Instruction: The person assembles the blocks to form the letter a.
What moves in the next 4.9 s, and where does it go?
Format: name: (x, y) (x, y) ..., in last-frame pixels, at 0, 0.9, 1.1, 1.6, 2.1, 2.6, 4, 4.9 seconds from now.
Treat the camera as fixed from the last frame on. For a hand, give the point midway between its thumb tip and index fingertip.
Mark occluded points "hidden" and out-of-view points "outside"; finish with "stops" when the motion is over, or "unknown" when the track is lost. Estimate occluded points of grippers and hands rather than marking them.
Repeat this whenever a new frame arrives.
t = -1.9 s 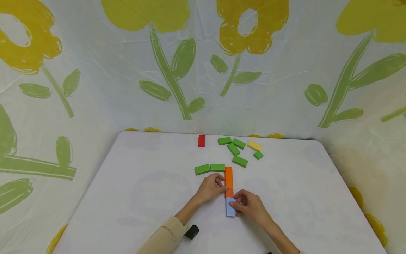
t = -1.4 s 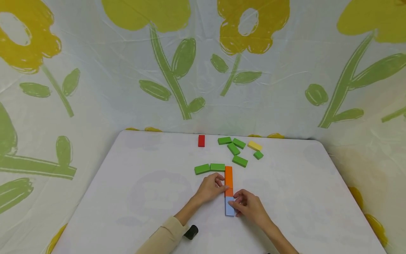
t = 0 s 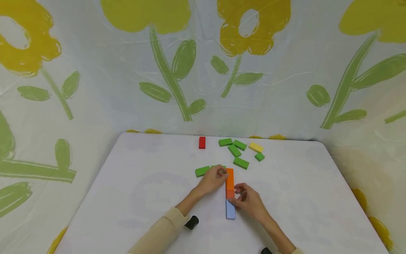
green rectangular block: (241, 163) (241, 163) (242, 163) (241, 164) (237, 161) (229, 163) (216, 190) (217, 192)
left hand: (229, 175) (240, 161) (243, 161) (243, 164) (239, 162) (232, 165) (218, 193) (221, 194)

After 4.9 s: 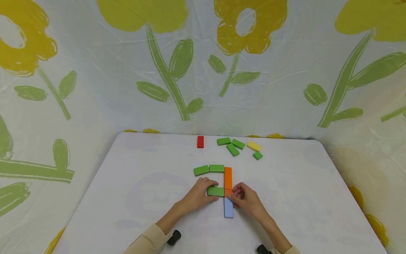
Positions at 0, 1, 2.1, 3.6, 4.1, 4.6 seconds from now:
red rectangular block: (200, 142) (200, 142) (202, 141) (201, 162) (200, 177) (198, 189)
left hand: (219, 193) (210, 156) (202, 143) (199, 163) (198, 178) (197, 190)

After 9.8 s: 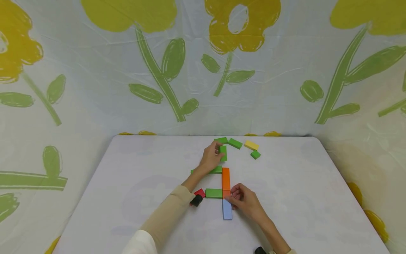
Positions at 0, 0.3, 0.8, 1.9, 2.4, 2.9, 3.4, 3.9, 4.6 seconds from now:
green rectangular block: (223, 153) (220, 156) (213, 167) (191, 198) (187, 209) (186, 216) (189, 216) stops
left hand: (225, 150) (222, 152) (215, 164) (192, 193) (188, 204) (187, 212) (190, 213) stops

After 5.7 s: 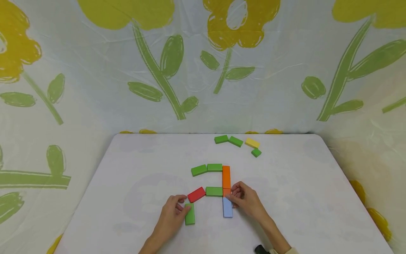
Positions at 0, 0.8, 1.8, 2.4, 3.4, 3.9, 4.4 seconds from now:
green rectangular block: (221, 139) (221, 139) (221, 139) (221, 139) (215, 145) (211, 155) (208, 171)
left hand: (189, 204) (198, 174) (215, 145) (220, 139) (215, 146) (211, 155) (208, 171)

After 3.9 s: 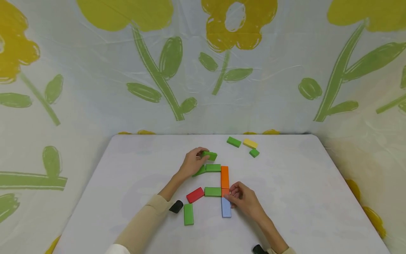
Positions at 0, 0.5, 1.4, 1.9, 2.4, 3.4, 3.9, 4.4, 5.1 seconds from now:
green rectangular block: (209, 155) (207, 172) (204, 202) (203, 220) (201, 230) (200, 232) stops
left hand: (210, 155) (207, 171) (204, 199) (204, 217) (206, 229) (201, 234) (199, 236) (194, 207) (190, 199)
right hand: (228, 195) (229, 195) (229, 195) (229, 195) (229, 195) (229, 194) (229, 194) (229, 194) (238, 170)

